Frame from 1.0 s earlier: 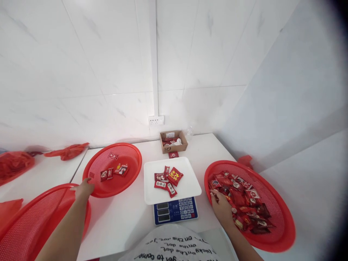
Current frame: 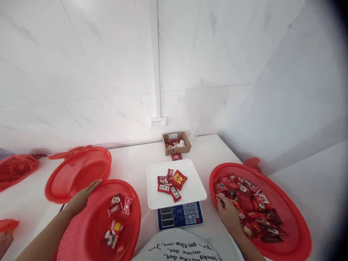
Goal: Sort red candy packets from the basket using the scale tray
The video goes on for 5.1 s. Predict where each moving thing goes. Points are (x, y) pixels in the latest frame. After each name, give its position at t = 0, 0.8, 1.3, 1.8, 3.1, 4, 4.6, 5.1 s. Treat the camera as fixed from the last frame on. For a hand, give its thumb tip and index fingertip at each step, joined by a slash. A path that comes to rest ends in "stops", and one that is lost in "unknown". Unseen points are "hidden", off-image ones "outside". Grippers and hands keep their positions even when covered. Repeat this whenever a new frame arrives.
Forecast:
red plastic mesh basket: (99, 225) (77, 190) stops
red plastic mesh basket: (79, 174) (118, 160) (129, 157) stops
small red packet with white label: (164, 188) (164, 188) (164, 188) (164, 188) (165, 190) (145, 153) stops
small red packet with white label: (175, 194) (175, 194) (175, 194) (175, 194) (175, 196) (179, 199) (179, 199) (168, 197)
small dark red candy packet: (163, 180) (163, 180) (163, 180) (163, 180) (163, 180) (165, 179) (146, 160) (141, 149)
left hand: (84, 199)/(99, 180) (103, 190)/(113, 178) (127, 179)/(128, 176) (121, 184)/(112, 172) (168, 190)/(168, 192) (167, 182)/(169, 178) (147, 162)/(142, 158) (169, 190)/(169, 194)
right hand: (219, 200)/(215, 196) (218, 200)/(215, 196) (219, 200)/(215, 196) (218, 200)/(215, 196) (178, 202)/(173, 192) (183, 200)/(181, 191) (182, 200)/(181, 195) (177, 196)/(174, 189)

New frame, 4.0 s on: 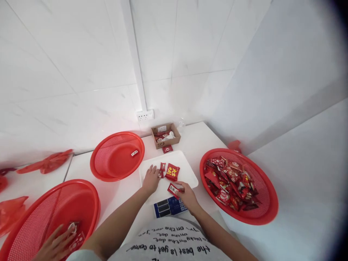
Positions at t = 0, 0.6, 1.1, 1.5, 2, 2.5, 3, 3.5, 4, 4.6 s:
large red packet with yellow characters: (172, 172) (172, 172) (172, 172) (172, 172) (174, 177) (173, 178) (176, 174) (171, 187) (168, 193) (164, 186)
small red packet with white label: (173, 190) (174, 191) (163, 191) (136, 160) (131, 157) stops
small dark red candy packet: (158, 173) (136, 159) (130, 148) stops
tiny red candy packet: (163, 167) (163, 167) (163, 167) (163, 167) (163, 166) (143, 165) (129, 152) stops
left hand: (160, 177)/(162, 172) (137, 161)/(132, 158) (163, 185)/(163, 188) (134, 163)/(137, 162) (165, 167)/(165, 163) (149, 165)/(148, 163) (157, 174)/(155, 169) (171, 184)/(171, 185) (169, 179)/(167, 184) (159, 181)/(166, 188)
right hand: (177, 192)/(175, 183) (176, 192)/(175, 187) (171, 189)/(168, 183) (176, 183)/(171, 172) (180, 190)/(173, 178) (181, 189)/(173, 178) (180, 179)/(177, 175) (178, 183)/(178, 187) (176, 189)/(176, 192) (173, 197)/(164, 191)

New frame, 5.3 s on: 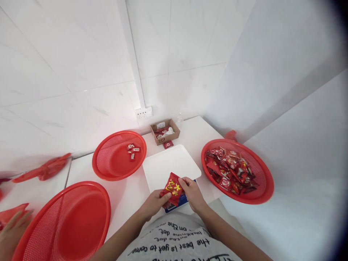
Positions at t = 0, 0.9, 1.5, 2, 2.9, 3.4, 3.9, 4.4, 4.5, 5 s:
large red packet with yellow characters: (173, 189) (115, 160) stops
large red packet with colorful cartoon: hidden hidden hidden hidden (207, 191) (192, 185) (166, 161) stops
left hand: (172, 192)/(172, 200) (154, 175)/(155, 175) (188, 181)/(186, 184) (198, 183)/(195, 185) (212, 180)/(213, 185) (189, 173)/(193, 177) (192, 173)/(192, 175) (196, 176)/(196, 178) (196, 176)/(195, 178) (201, 177)/(200, 178)
right hand: (178, 178)/(179, 186) (206, 176)/(204, 179) (216, 175)/(216, 163) (227, 164)/(223, 163) (215, 174)/(219, 182) (216, 168)/(217, 177) unknown

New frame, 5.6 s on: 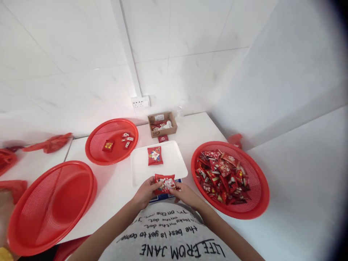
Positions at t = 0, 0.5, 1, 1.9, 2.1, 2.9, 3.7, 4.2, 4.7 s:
large red packet with white picture: (165, 184) (150, 177) (155, 171) (152, 175) (151, 175) (159, 183) (171, 190) (219, 179) hidden
small red and white patterned packet: hidden (166, 187) (171, 189) (202, 175) hidden hidden hidden hidden hidden
left hand: (163, 181)/(163, 180) (148, 179)/(145, 171) (155, 187)/(157, 174) (147, 178)/(149, 168) (146, 178)/(150, 167) (158, 183)/(159, 180) (168, 191)/(170, 192) (163, 187)/(163, 185) (161, 188)/(162, 186)
right hand: (168, 189)/(165, 188) (160, 188)/(159, 182) (170, 176)/(168, 176) (194, 172)/(195, 167) unknown

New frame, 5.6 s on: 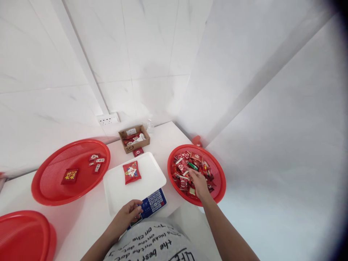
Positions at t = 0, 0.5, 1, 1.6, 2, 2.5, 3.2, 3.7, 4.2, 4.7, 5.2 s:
red packet with shiny gold print: hidden hidden (197, 177) (148, 214) (133, 209) (122, 214) (123, 216) (124, 217) (122, 222) (124, 212) (123, 200)
small maroon candy packet: hidden hidden hidden hidden hidden hidden hidden hidden (144, 189) (135, 191) (135, 191)
small red packet with round white logo: hidden hidden hidden hidden hidden hidden hidden (209, 175) (148, 182) (146, 177) (145, 176)
left hand: (143, 207)/(143, 205) (139, 209)/(140, 207) (141, 209)/(141, 206) (144, 209)/(145, 205) (129, 196)/(133, 196) (124, 196)/(129, 199) (125, 199)/(130, 201) (126, 200)/(130, 201) (124, 201)/(129, 204) (120, 201)/(125, 203) unknown
right hand: (190, 170)/(188, 166) (196, 181)/(197, 170) (200, 173)/(200, 170) (159, 195)/(156, 193) (196, 184)/(198, 176) (203, 181)/(205, 176) (199, 186)/(199, 177) (206, 175)/(204, 171) (150, 186)/(146, 183) (150, 181)/(146, 176) (147, 197)/(140, 191)

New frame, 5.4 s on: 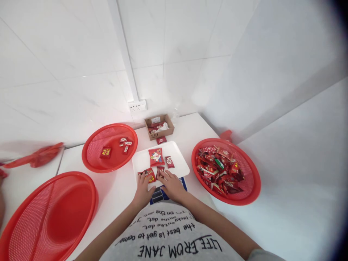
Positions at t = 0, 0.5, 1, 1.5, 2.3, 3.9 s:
red plastic mesh basket: (50, 217) (50, 217) (50, 217) (50, 217) (50, 217) (83, 216)
red plastic mesh basket: (110, 148) (110, 148) (110, 148) (110, 148) (107, 153) (57, 163)
red packet with shiny gold print: (148, 175) (153, 172) stops
left hand: (153, 186)/(151, 175) (157, 182)/(157, 172) (161, 188)/(164, 173) (143, 174)/(141, 164) (99, 171)/(95, 174) (123, 179)/(113, 173)
right hand: (163, 187)/(157, 177) (165, 189)/(160, 181) (169, 175)/(167, 165) (186, 172)/(185, 165) (198, 174)/(198, 171) (198, 174)/(197, 174)

